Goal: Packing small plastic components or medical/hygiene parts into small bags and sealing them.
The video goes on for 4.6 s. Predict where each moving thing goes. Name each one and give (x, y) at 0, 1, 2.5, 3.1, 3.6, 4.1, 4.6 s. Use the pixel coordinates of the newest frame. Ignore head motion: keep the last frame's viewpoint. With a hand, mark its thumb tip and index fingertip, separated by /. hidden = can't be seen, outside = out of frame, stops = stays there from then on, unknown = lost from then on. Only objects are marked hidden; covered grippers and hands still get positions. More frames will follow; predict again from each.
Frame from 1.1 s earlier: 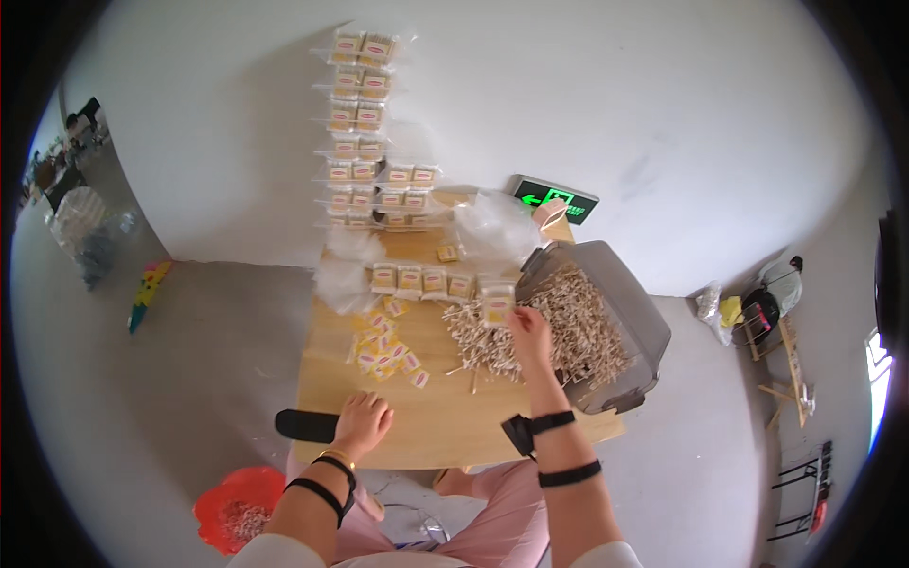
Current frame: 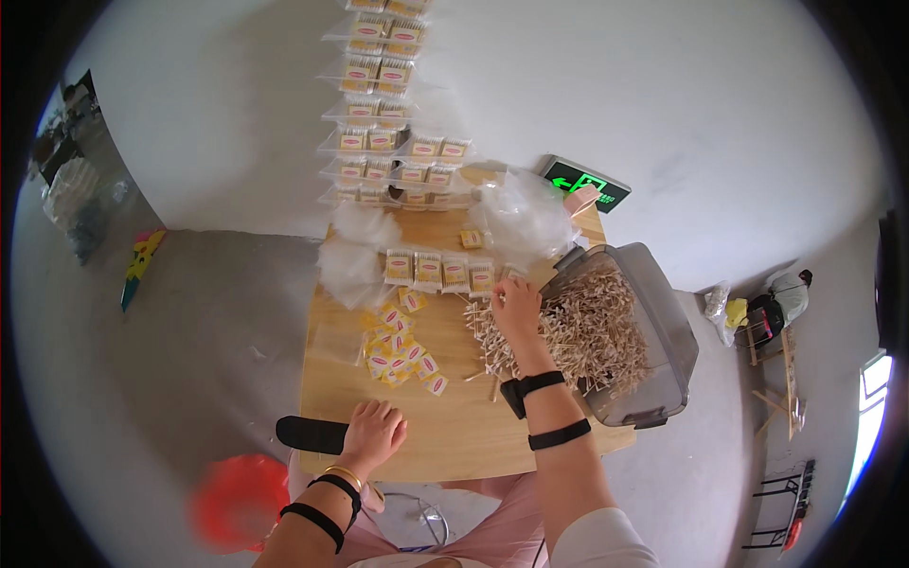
small empty clear plastic bag: hidden hidden (402, 432) (418, 482) (417, 491) (421, 489) (406, 511)
left hand: (403, 424)/(395, 424) (404, 423)/(398, 419) (417, 480)/(406, 443) (427, 496)/(424, 475) (429, 496)/(414, 488) (410, 500)/(396, 479) (419, 526)/(417, 479)
right hand: (496, 297)/(498, 291) (372, 357)/(373, 338) (442, 443)/(433, 445) (435, 500)/(433, 494) (423, 494)/(434, 490) (437, 501)/(448, 500) (416, 518)/(419, 517)

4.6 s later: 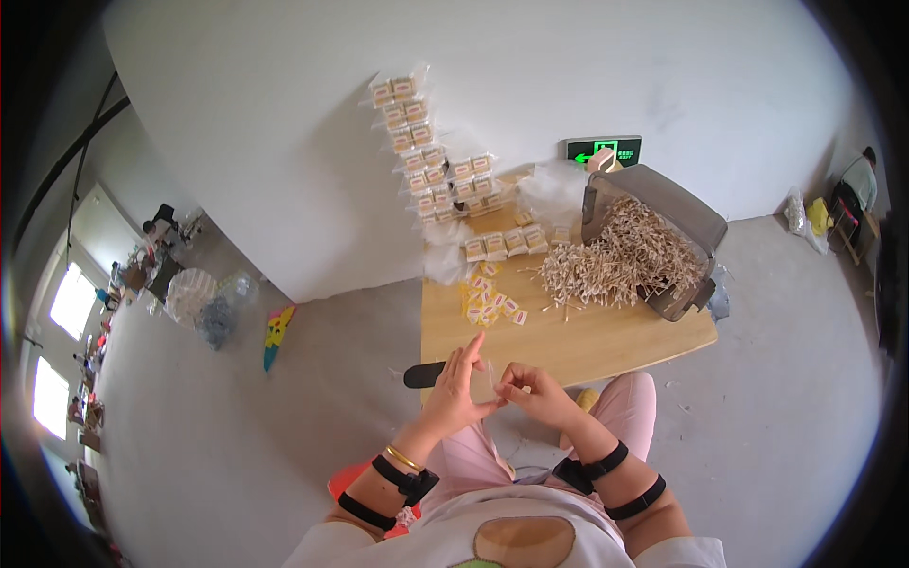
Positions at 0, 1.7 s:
left hand: (502, 403)/(481, 334) (440, 393)/(436, 368)
right hand: (496, 389)/(501, 394) (517, 401)/(522, 403)

